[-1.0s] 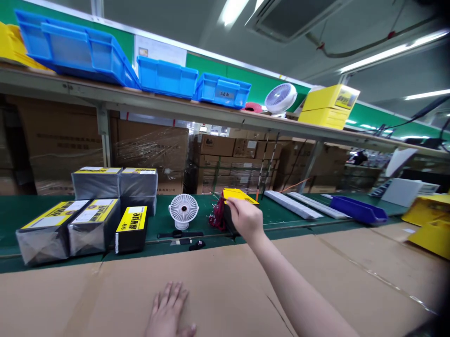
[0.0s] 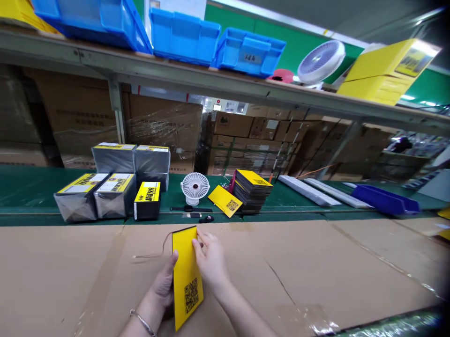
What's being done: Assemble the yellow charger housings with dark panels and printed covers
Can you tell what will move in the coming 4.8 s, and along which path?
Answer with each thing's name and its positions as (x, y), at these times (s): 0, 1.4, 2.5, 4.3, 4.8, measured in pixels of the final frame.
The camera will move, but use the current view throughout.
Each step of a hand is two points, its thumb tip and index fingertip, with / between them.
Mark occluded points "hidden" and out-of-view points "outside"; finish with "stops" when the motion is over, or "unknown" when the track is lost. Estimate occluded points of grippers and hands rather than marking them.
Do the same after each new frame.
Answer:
yellow QR-code panel with black back and wire: (187, 277) (180, 270) (180, 268) (194, 248) (192, 249)
yellow QR-code panel with black edge: (225, 200) (225, 200) (305, 123) (262, 180) (262, 180)
left hand: (178, 252)/(196, 252) (170, 240)/(185, 241) (172, 241)/(187, 243) unknown
right hand: (196, 240)/(195, 229) (341, 236)/(333, 236) (301, 158)/(296, 161) (207, 251)/(206, 243) unknown

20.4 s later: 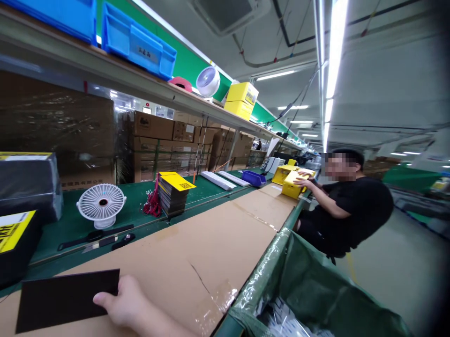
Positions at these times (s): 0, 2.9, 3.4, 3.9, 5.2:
yellow QR-code panel with black back and wire: (68, 299) (67, 299) (66, 300) (65, 301) (59, 322)
right hand: (96, 299)/(112, 287) (95, 298)/(104, 287) (94, 296)/(96, 288) (90, 292)/(89, 294) (89, 235)/(87, 229)

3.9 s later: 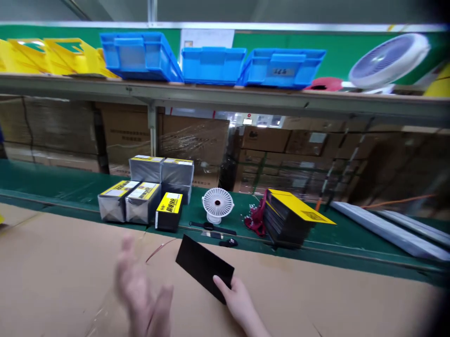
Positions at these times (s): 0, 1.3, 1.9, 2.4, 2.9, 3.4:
yellow QR-code panel with black back and wire: (205, 268) (196, 278) stops
left hand: (177, 252)/(162, 234) (182, 268)/(182, 254) stops
right hand: (215, 273)/(212, 274) (208, 226)/(206, 221) (209, 228)/(208, 219) (209, 229)/(208, 219) (209, 229)/(209, 219) (213, 222)/(215, 223)

